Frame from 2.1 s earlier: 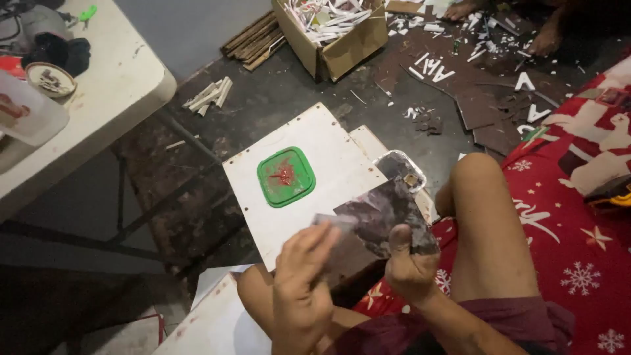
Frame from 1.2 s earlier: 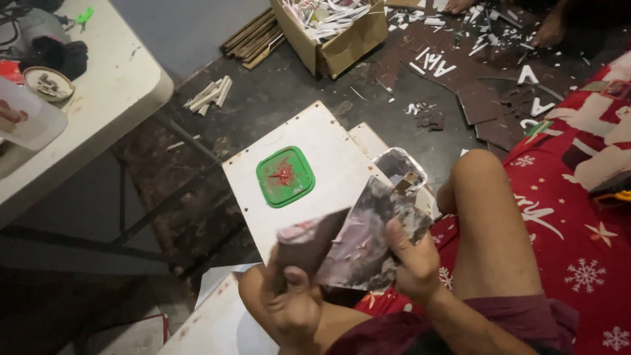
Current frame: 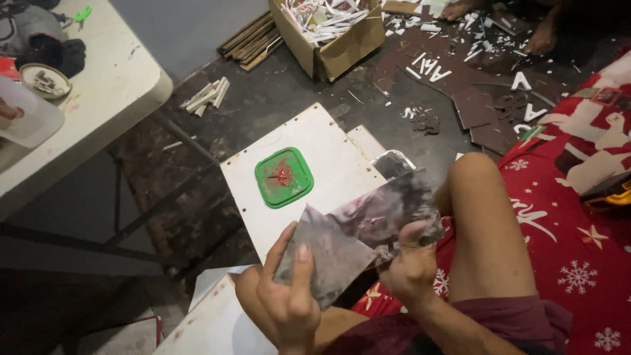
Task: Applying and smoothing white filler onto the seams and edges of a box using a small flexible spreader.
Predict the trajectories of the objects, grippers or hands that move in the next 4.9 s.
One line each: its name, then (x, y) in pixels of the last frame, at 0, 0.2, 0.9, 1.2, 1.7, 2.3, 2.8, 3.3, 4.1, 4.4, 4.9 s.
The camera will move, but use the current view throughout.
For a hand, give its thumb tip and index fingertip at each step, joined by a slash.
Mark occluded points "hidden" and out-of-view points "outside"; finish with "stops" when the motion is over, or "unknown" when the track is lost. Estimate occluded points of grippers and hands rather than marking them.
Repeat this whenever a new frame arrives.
small gray flexible spreader: (323, 256) (313, 254) (405, 320) (284, 259) (334, 255) (292, 257) (308, 270) (292, 249) (334, 250) (356, 246) (337, 239)
filler-stained metal mixing plate: (386, 213) (370, 230) (338, 257) (374, 224) (393, 232) (371, 249) (344, 306) (375, 217) (376, 232) (381, 227) (372, 239)
left hand: (303, 258)/(298, 231) (294, 254)/(287, 229) (331, 280)/(290, 249) (272, 289)/(263, 265) (342, 274)/(330, 246) (274, 267)/(273, 247) (290, 250)/(305, 260) (295, 276)/(283, 244) (327, 280)/(337, 233) (354, 281)/(372, 248) (339, 294)/(348, 259)
right hand: (391, 239)/(411, 218) (376, 240)/(369, 228) (371, 245)/(363, 245) (394, 206)/(375, 203) (400, 220)/(407, 202) (381, 224)/(369, 222) (336, 269)/(315, 262) (403, 223)/(387, 209) (387, 244)/(374, 242) (397, 238)/(387, 249) (398, 217)/(383, 240)

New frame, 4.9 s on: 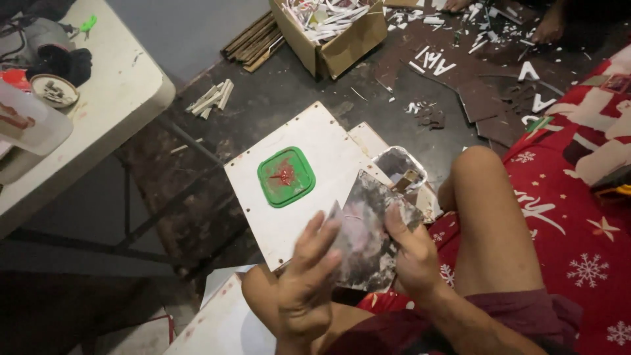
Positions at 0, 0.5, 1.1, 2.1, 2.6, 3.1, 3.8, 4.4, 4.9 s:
small gray flexible spreader: (333, 232) (339, 240) (343, 239) (362, 246) (323, 251) (341, 258) (323, 254) (241, 271) (307, 293)
filler-stained metal mixing plate: (371, 231) (397, 221) (395, 226) (386, 216) (385, 230) (410, 215) (383, 217) (371, 243) (370, 215)
left hand: (336, 287)/(343, 252) (337, 277)/(352, 234) (354, 289)/(356, 232) (342, 281)/(364, 239) (322, 273)/(315, 239) (329, 287)/(354, 236) (305, 258)/(297, 229) (224, 283)/(196, 263) (256, 291)/(232, 268)
right hand: (397, 208)/(381, 232) (419, 212)/(399, 219) (413, 235)/(398, 239) (405, 228)/(397, 226) (401, 216)/(398, 253) (436, 199)/(421, 208) (398, 228)/(391, 217) (362, 215)/(350, 236) (379, 196)/(364, 206)

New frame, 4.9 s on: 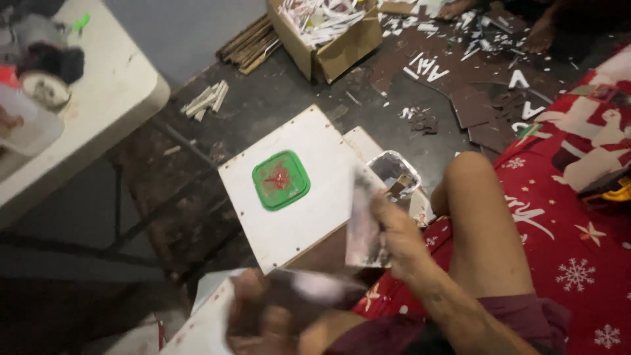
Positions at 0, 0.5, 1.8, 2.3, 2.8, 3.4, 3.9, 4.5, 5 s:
small gray flexible spreader: (306, 296) (323, 255) (349, 238) (345, 243) (336, 252) (331, 241) (359, 247) (337, 239) (340, 240)
filler-stained metal mixing plate: (367, 219) (379, 241) (380, 223) (375, 231) (377, 247) (405, 228) (395, 238) (383, 244) (391, 227)
left hand: (255, 294)/(231, 271) (321, 281)/(313, 249) (333, 286)/(351, 243) (353, 280)/(363, 244) (334, 292)/(336, 265) (320, 288)/(340, 239) (369, 290)/(376, 245) (339, 287)/(345, 243) (325, 305)/(339, 254)
right hand: (376, 201)/(361, 211) (384, 234)/(378, 221) (402, 243)/(396, 231) (387, 242)/(377, 223) (410, 223)/(377, 219) (442, 219)/(421, 207) (412, 257)/(411, 248) (397, 254)/(393, 228) (413, 234)/(399, 228)

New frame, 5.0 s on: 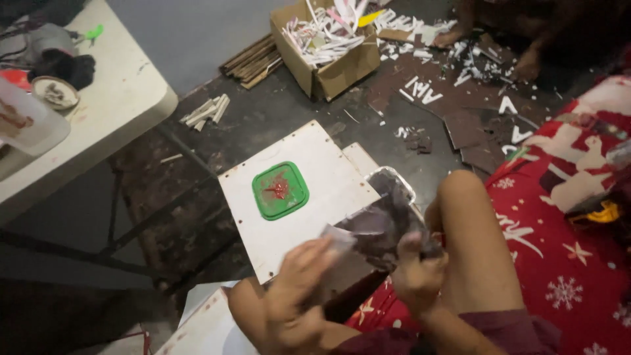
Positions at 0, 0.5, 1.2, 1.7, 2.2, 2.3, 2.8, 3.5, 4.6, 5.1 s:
small gray flexible spreader: (337, 242) (322, 261) (313, 245) (332, 265) (216, 293) (198, 298) (274, 273) (306, 253) (341, 239) (333, 235)
filler-stained metal mixing plate: (386, 231) (380, 248) (416, 224) (384, 237) (349, 287) (297, 306) (387, 212) (370, 236) (392, 238) (385, 235)
left hand: (321, 306)/(335, 254) (321, 286)/(318, 253) (299, 278)/(310, 239) (331, 287)/(328, 257) unknown
right hand: (407, 238)/(394, 232) (404, 240)/(399, 234) (454, 205)/(433, 186) (417, 220)/(394, 214) (355, 286)/(335, 255) (312, 306)/(300, 310) (432, 212)/(402, 192) (372, 255)/(371, 253) (411, 254)/(412, 245) (399, 253)/(393, 255)

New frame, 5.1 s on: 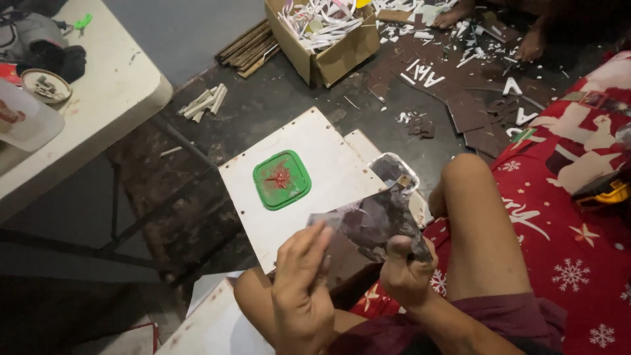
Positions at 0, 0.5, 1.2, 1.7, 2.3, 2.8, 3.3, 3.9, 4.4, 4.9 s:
small gray flexible spreader: (325, 227) (360, 236) (410, 251) (422, 289) (405, 287) (402, 284) (158, 251) (192, 277) (203, 258) (190, 253)
filler-stained metal mixing plate: (381, 225) (432, 201) (464, 253) (547, 230) (516, 231) (500, 225) (416, 181) (364, 214) (364, 212) (359, 219)
white wooden box with screws: (301, 190) (301, 190) (301, 190) (301, 190) (301, 190) (301, 190) (301, 190) (293, 188) (300, 178) (298, 175)
left hand: (325, 282)/(337, 230) (352, 278)/(368, 245) (397, 295)/(414, 264) (405, 312)/(428, 292) (391, 314)/(415, 295) (383, 306)/(403, 283) (165, 269)/(177, 254) (215, 287)/(217, 287) (219, 267)/(230, 268) (207, 264)/(228, 274)
right hand: (395, 242)/(389, 244) (445, 227)/(461, 187) (490, 246)/(474, 223) (577, 220)/(554, 203) (547, 217)/(530, 188) (531, 209)/(513, 186) (439, 155)/(418, 144) (371, 198)/(363, 177) (375, 198)/(369, 176) (371, 209)/(370, 182)

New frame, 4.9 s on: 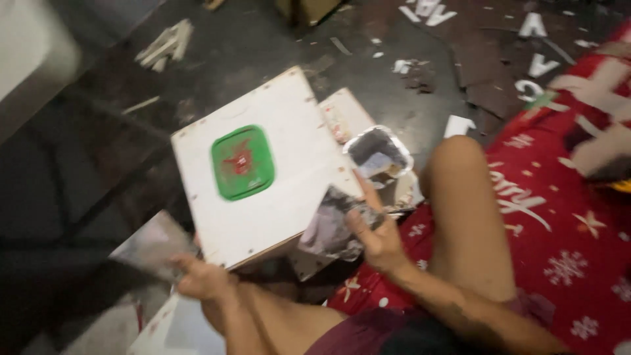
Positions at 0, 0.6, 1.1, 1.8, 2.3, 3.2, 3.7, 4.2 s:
small gray flexible spreader: (154, 247) (132, 245) (267, 309) (336, 317) (308, 273) (329, 242) (319, 256) (300, 258)
filler-stained metal mixing plate: (337, 225) (354, 215) (419, 233) (397, 298) (429, 233) (440, 240) (440, 234) (440, 240)
white wooden box with screws: (262, 170) (251, 186) stops
left hand: (173, 259)/(202, 264) (154, 255)/(161, 248) (256, 331)/(241, 286) (324, 334)/(310, 293) (317, 310)/(311, 265) (348, 262)/(349, 232) (339, 281)/(336, 247) (317, 279)/(316, 246)
right hand: (351, 216)/(355, 175) (375, 207)/(372, 195) (458, 240)/(430, 242) (388, 312)/(373, 284) (457, 226)/(437, 213) (479, 236)/(457, 227) (480, 231)/(455, 216) (478, 235)/(459, 223)

